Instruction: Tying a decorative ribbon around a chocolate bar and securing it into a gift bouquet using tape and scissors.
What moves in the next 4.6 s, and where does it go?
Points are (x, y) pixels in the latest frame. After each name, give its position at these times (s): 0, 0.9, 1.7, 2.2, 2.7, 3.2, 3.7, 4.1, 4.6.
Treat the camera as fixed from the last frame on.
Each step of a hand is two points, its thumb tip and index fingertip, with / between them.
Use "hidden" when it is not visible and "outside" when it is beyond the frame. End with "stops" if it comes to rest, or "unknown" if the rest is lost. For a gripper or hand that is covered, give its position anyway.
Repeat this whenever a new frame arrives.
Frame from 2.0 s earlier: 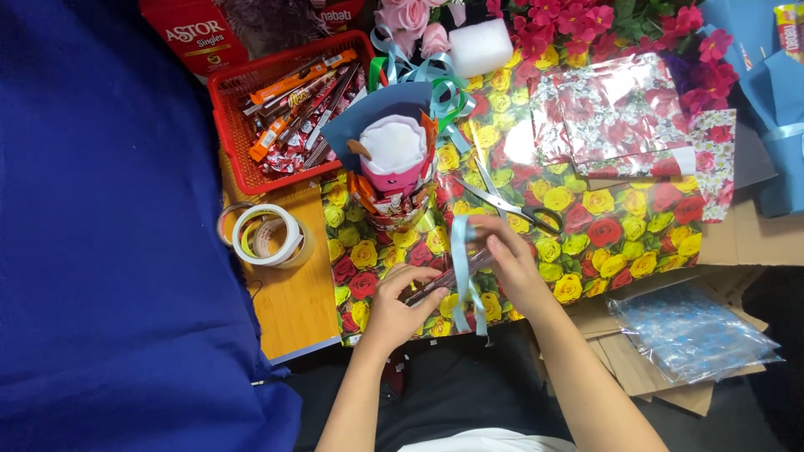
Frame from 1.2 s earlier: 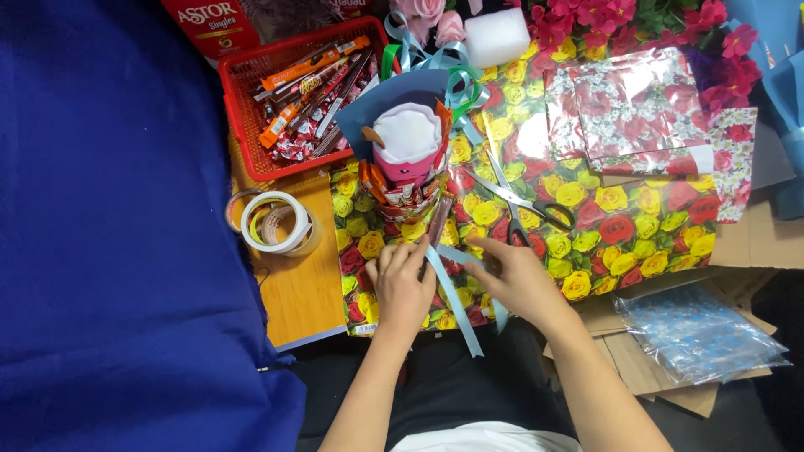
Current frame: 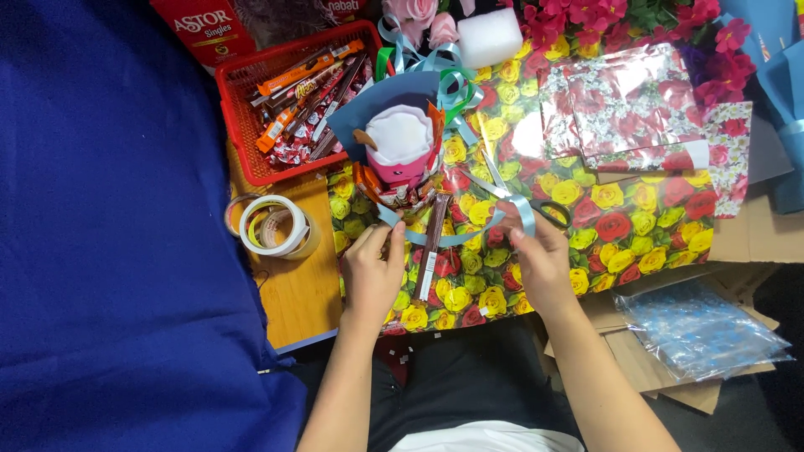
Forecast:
light blue satin ribbon: (448, 241) (455, 246) (452, 233) (446, 240) (441, 258) (427, 259) (424, 263) (432, 259) (432, 260)
brown wrapped chocolate bar: (431, 247) (431, 247) (431, 247) (429, 250) (428, 272) stops
left hand: (395, 224)/(401, 231) (414, 231)/(411, 230) (424, 241)/(438, 227) (443, 270)/(443, 266) (423, 258)/(437, 242) (376, 250)/(379, 231) (333, 257)/(320, 244) (342, 262)/(335, 248) (415, 270)/(429, 254)
right hand: (511, 225)/(500, 214) (490, 239)/(475, 217) (453, 239)/(445, 239) (439, 248)/(434, 250) (449, 265)/(441, 268) (474, 266)/(476, 273) (512, 265)/(516, 265) (521, 252)/(516, 239) (443, 279)/(431, 259)

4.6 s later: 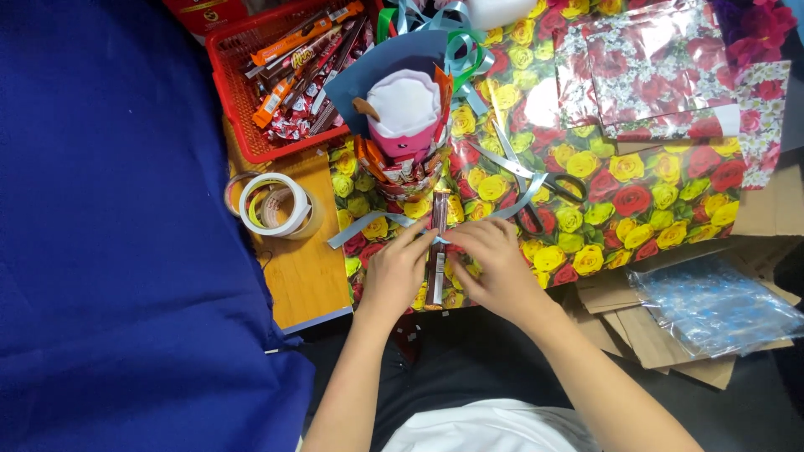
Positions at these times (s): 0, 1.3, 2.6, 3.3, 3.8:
light blue satin ribbon: (440, 240) (437, 241) (444, 228) (443, 218) (439, 231)
brown wrapped chocolate bar: (437, 247) (437, 247) (438, 222) (441, 221) (445, 231)
left hand: (422, 251)/(436, 234) (422, 241)/(426, 241) (418, 224)/(415, 239) (431, 234)/(437, 220) (430, 235)/(447, 227)
right hand: (452, 259)/(439, 239) (451, 238)/(452, 238) (464, 201)/(461, 219) (456, 219)/(436, 208) (454, 224)/(439, 216)

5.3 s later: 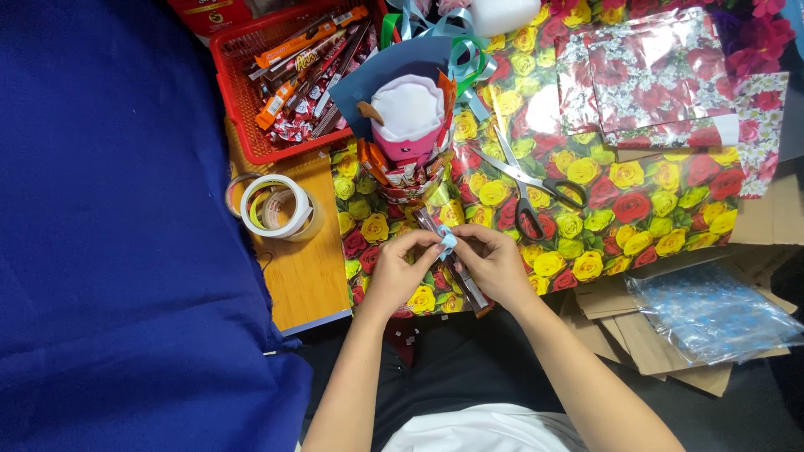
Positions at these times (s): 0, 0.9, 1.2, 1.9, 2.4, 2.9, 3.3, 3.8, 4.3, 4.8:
light blue satin ribbon: (447, 242) (443, 247) (440, 249) (445, 252) (433, 250) (431, 253) (436, 251) (436, 251) (433, 255) (438, 247)
left hand: (441, 250)/(445, 239) (431, 250)/(441, 243) (433, 251)/(441, 248) (434, 255)/(442, 244) (431, 253)/(432, 242) (427, 257)/(430, 246) (414, 263)/(421, 254) (409, 265)/(414, 266) (429, 269)/(420, 256) (435, 270)/(429, 270)
right hand: (455, 242)/(448, 234) (447, 235)/(440, 240) (444, 240)/(444, 239) (449, 266)/(444, 261) (440, 254)/(430, 238) (446, 252)/(454, 253) (459, 251)/(467, 254) (466, 244)/(476, 250) (455, 245)/(462, 251) (445, 234)/(450, 239)

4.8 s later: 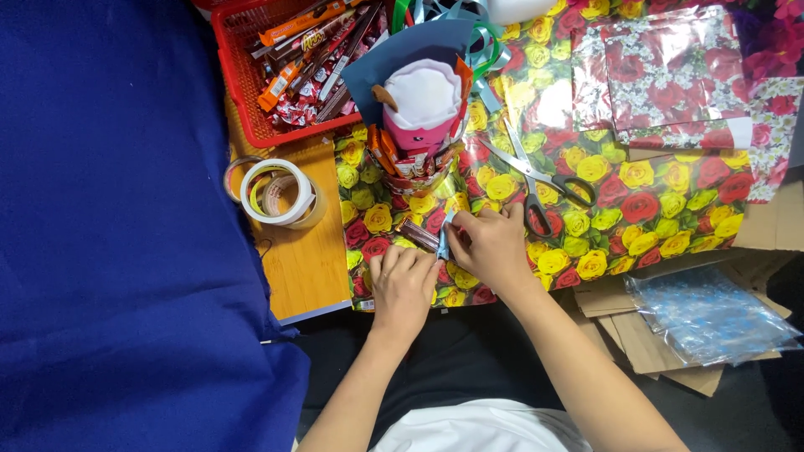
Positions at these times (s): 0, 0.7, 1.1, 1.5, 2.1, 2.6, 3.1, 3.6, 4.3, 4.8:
light blue satin ribbon: (445, 240) (449, 244) (448, 245) (448, 246) (454, 247) (473, 236) (479, 236) (451, 236) (502, 265) (525, 281)
brown wrapped chocolate bar: (450, 251) (452, 248) (453, 248) (453, 249) (454, 249) (476, 234) (481, 233) (450, 234) (484, 233) (489, 244)
left hand: (441, 263)/(435, 262) (451, 275)/(449, 275) (447, 280)/(446, 279) (446, 280)/(446, 280) (427, 273)/(421, 261) (431, 290)/(426, 294) (451, 232)/(462, 226) (439, 239)/(443, 236) (502, 283)/(510, 266) (507, 262)/(521, 246)
right hand: (453, 226)/(458, 232) (458, 218)/(461, 227) (458, 216)/(462, 228) (457, 215)/(460, 224) (476, 255)/(473, 232) (482, 256)/(490, 241) (487, 261)/(526, 249) (489, 280)/(478, 266) (509, 285)/(502, 274) (533, 288)/(524, 280)

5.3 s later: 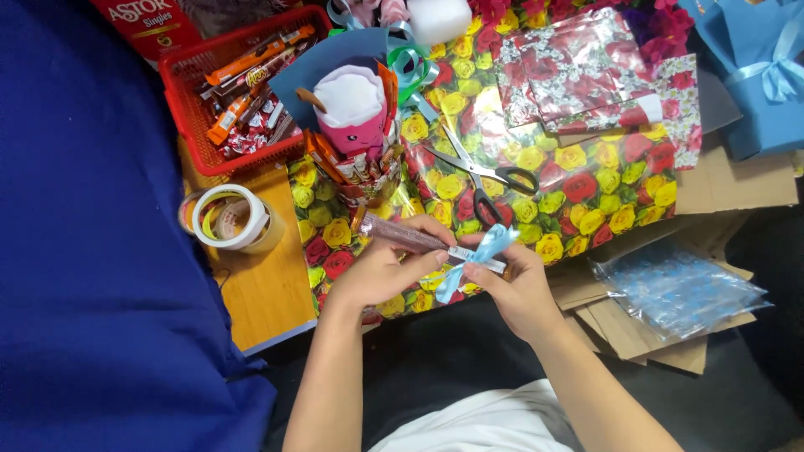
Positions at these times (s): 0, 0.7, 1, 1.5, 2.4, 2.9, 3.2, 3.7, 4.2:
light blue satin ribbon: (475, 259) (436, 269) (430, 251) (431, 261) (448, 272) (437, 273) (439, 279) (439, 261) (441, 248)
brown wrapped chocolate bar: (433, 245) (374, 253) (365, 238) (363, 244) (352, 246) (341, 243) (345, 243) (327, 239) (333, 240)
left hand: (443, 252)/(457, 236) (390, 263)/(401, 248) (385, 250)/(390, 232) (389, 262)/(392, 244) (375, 268)/(380, 252) (366, 261)/(367, 250) (368, 259)/(369, 248) (343, 253)/(337, 242) (344, 259)/(351, 280)
right hand: (464, 266)/(465, 250) (426, 278)/(429, 256) (412, 287)/(418, 229) (423, 276)/(426, 252) (434, 278)/(437, 265) (428, 276)/(430, 255) (428, 282)/(424, 267) (439, 274)/(434, 251) (446, 266)/(457, 234)

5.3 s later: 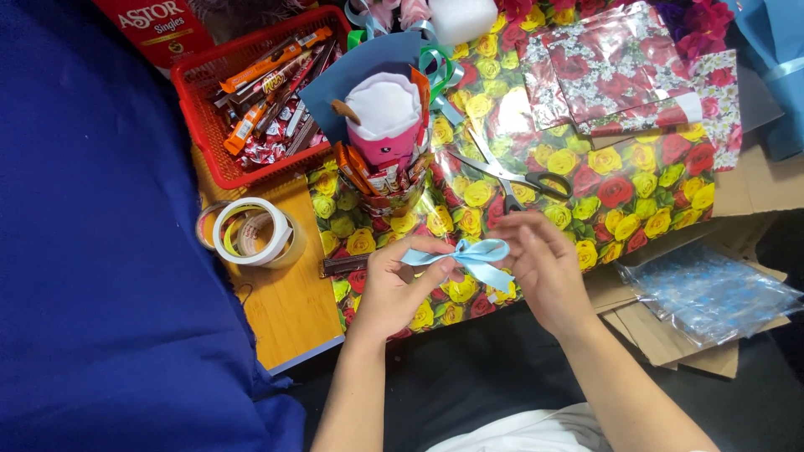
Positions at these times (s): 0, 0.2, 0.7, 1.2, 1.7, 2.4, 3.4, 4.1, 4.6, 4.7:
light blue satin ribbon: (467, 256) (465, 254) (468, 258) (475, 257) (476, 265) (473, 268) (465, 249) (452, 261) (450, 273) (454, 273)
left hand: (457, 269)/(459, 253) (453, 261)/(456, 248) (448, 263)/(452, 242) (466, 272)/(467, 248) (463, 273)/(465, 262) (460, 274)/(467, 264) (431, 255)/(427, 242) (440, 255)/(433, 237) (438, 257)/(429, 226) (443, 258)/(434, 225)
right hand: (523, 228)/(503, 219) (476, 279)/(470, 236) (480, 265)/(478, 241) (485, 264)/(486, 238) (492, 261)/(486, 234) (477, 266)/(467, 258) (492, 253)/(486, 234) (482, 266)/(466, 263) (464, 283)/(458, 273) (466, 280)/(461, 271)

